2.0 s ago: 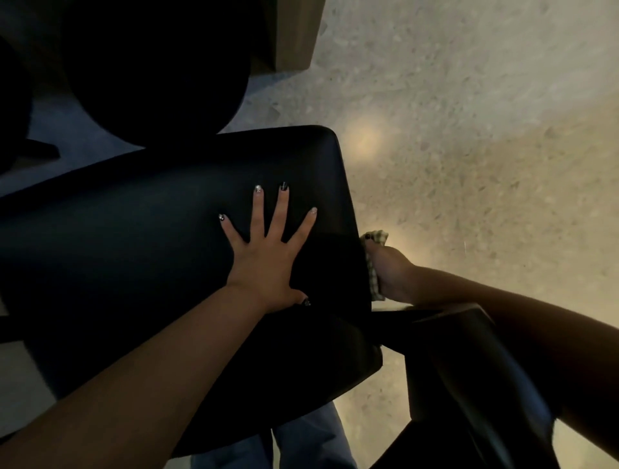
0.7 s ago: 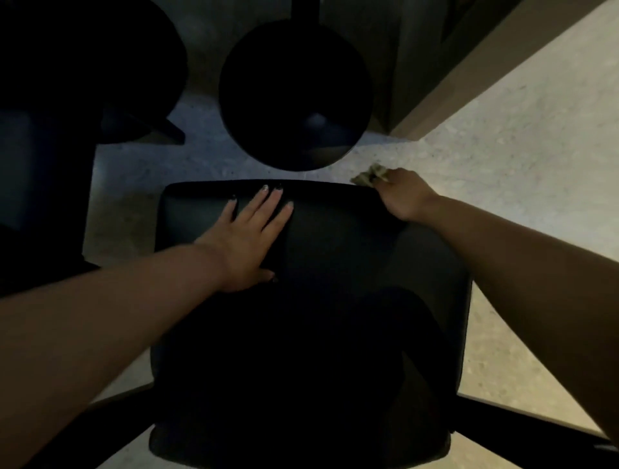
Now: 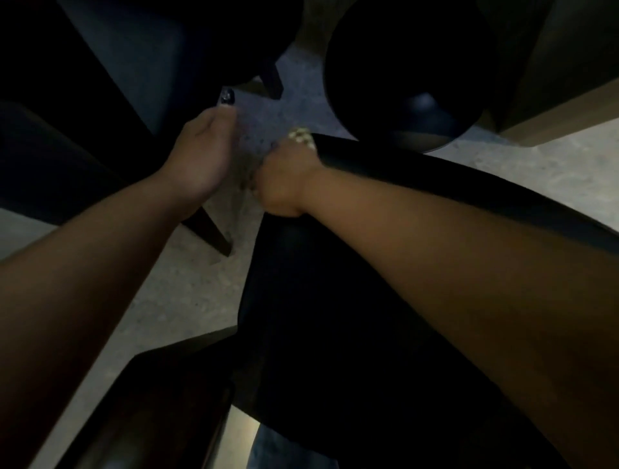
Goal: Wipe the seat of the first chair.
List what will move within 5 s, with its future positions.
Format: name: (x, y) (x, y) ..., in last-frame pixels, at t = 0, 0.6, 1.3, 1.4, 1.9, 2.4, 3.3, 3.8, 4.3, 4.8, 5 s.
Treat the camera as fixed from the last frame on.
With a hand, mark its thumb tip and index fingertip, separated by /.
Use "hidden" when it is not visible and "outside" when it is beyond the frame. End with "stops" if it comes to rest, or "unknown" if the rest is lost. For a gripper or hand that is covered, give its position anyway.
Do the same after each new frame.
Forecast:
green and cream checkered cloth: (301, 140) (289, 169) (286, 147) (291, 156) (333, 157) (579, 228) (572, 265) (298, 173) (264, 269) (309, 214) (437, 189)
left hand: (234, 105)/(255, 121) (238, 104)/(267, 125) (275, 134)/(292, 149) (282, 161)/(292, 145) (329, 237)/(314, 131) (443, 276)/(465, 174) (412, 239)/(426, 151) (277, 150)/(301, 171) (253, 166)/(271, 200) (291, 191)/(286, 178) (315, 226)/(321, 148)
right hand: (258, 174)/(261, 159) (271, 214)/(272, 207) (289, 168)/(297, 121) (300, 180)/(306, 127) (344, 176)/(352, 151) (571, 242)/(602, 217) (551, 284)/(601, 260) (313, 203)/(305, 178) (278, 304)/(266, 273) (315, 250)/(306, 215) (438, 211)/(452, 175)

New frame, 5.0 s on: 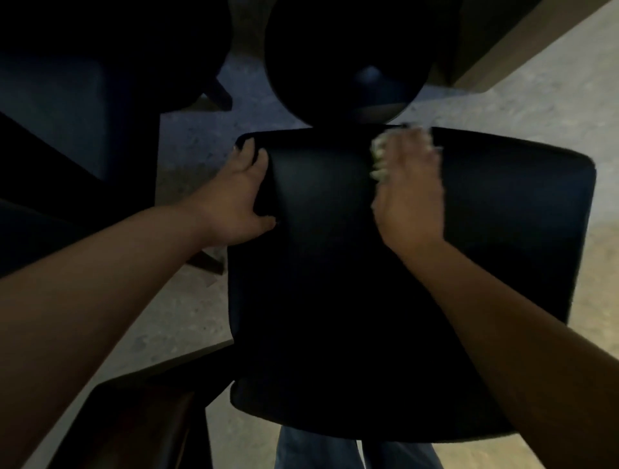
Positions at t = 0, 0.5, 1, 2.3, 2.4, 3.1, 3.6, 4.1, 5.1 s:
green and cream checkered cloth: (383, 155) (421, 172) (531, 199) (567, 198) (568, 232) (524, 345) (489, 428) (495, 405) (437, 319)
left hand: (276, 222)/(262, 146) (305, 248)/(315, 146) (394, 268)/(449, 182) (386, 261)/(437, 187) (386, 261)/(436, 187) (386, 268)/(441, 191) stops
right hand: (389, 176)/(394, 138) (425, 204)/(425, 169) (518, 227)/(544, 191) (549, 216)/(592, 193) (554, 247)/(586, 230) (500, 359)/(548, 351) (474, 424)/(500, 444) (474, 402)/(514, 428) (410, 344)/(457, 324)

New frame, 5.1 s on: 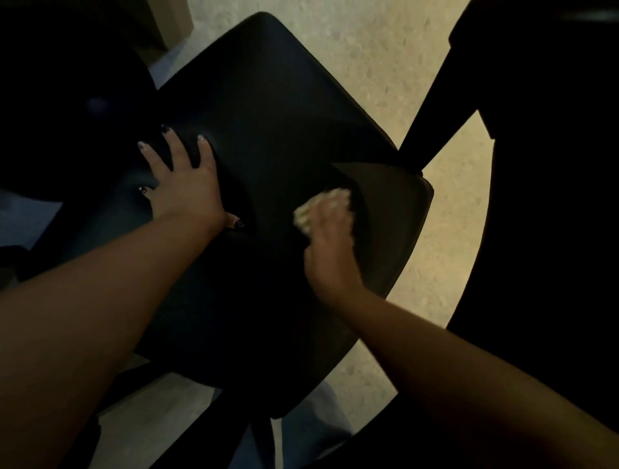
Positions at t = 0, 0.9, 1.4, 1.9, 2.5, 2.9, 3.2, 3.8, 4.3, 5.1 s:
green and cream checkered cloth: (309, 212) (353, 126) (319, 88) (294, 48) (248, 53) (202, 139) (163, 201) (227, 209) (337, 146) (308, 205)
left hand: (242, 226)/(204, 136) (241, 224)/(202, 137) (185, 246)/(184, 142) (173, 248)/(180, 147) (176, 250)/(156, 137) (132, 285)/(122, 166) (121, 289)/(121, 169) (119, 293)/(123, 170) (167, 325)/(182, 210) (166, 320)/(184, 212)
right hand: (315, 245)/(321, 200) (359, 144)/(372, 106) (328, 105)/(333, 68) (301, 60)/(299, 50) (260, 69)/(261, 29) (228, 141)/(205, 121) (189, 212)/(180, 182) (246, 234)/(241, 194) (346, 165)/(350, 126) (321, 226)/(318, 187)

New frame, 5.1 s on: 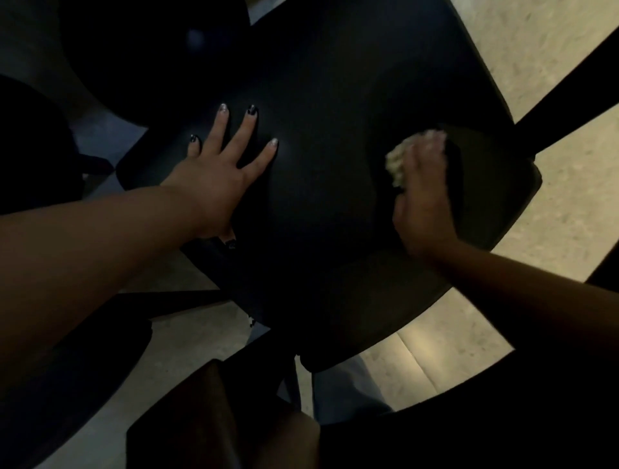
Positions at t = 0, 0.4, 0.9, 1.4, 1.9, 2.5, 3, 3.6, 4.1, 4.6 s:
green and cream checkered cloth: (399, 161) (364, 185) (290, 299) (417, 77) outside outside outside outside (369, 70) (312, 142)
left hand: (235, 243)/(276, 137) (235, 242)/(277, 135) (234, 243)/(275, 134) (238, 240)/(192, 106) (236, 235)/(191, 108) (236, 233)/(188, 113) (235, 231)/(190, 112) (234, 231)/(192, 115) (228, 226)/(193, 113) (231, 234)/(192, 114)
right hand: (407, 188)/(415, 144) (374, 205)/(372, 173) (305, 317)/(286, 285) (417, 103)/(439, 58) (397, 13)/outside outside outside (366, 9)/outside (385, 82)/(370, 60) (342, 153)/(328, 120)

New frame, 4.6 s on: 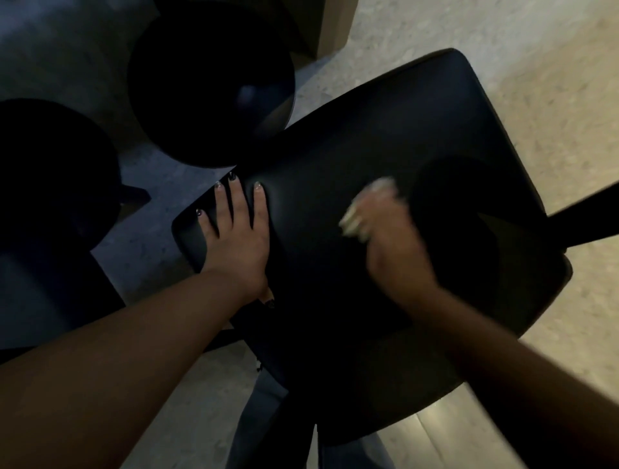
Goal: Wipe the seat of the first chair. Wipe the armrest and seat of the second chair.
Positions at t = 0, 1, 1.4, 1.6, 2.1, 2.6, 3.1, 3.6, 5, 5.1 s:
green and cream checkered cloth: (356, 217) (379, 205) hidden hidden hidden hidden hidden hidden outside outside
black padded chair with wooden armrests: (377, 247) (377, 247) (377, 247) (377, 247) (377, 247) (377, 247) (377, 247) (377, 247) (395, 258) (393, 251)
left hand: (269, 294)/(252, 183) (271, 207)/(253, 207) unknown
right hand: (385, 231)/(373, 198) (397, 209)/(395, 166) unknown

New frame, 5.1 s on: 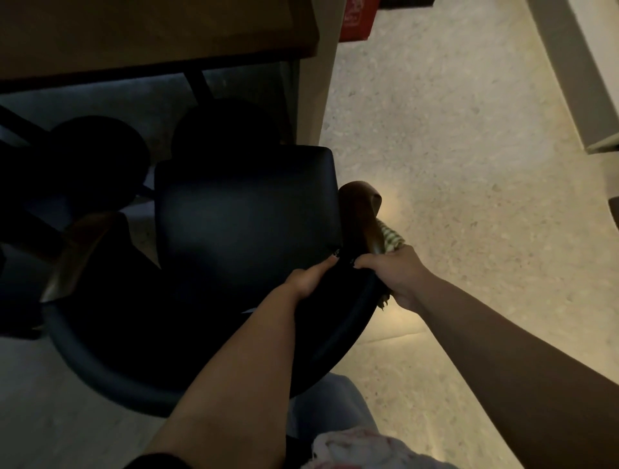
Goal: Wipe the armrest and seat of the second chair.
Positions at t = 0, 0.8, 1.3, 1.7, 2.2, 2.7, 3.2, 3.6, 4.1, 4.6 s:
green and cream checkered cloth: (390, 240) (362, 182) (359, 179) (364, 180) hidden hidden hidden hidden hidden hidden
black padded chair with wooden armrests: (242, 256) (232, 219) (236, 232) stops
left hand: (341, 253)/(322, 275) (320, 201)/(307, 233) (298, 227)/(302, 229) (277, 181)/(289, 177) unknown
right hand: (351, 263)/(361, 229) (328, 206)/(336, 190) (328, 190)/(341, 192) (364, 146)/(365, 146) unknown

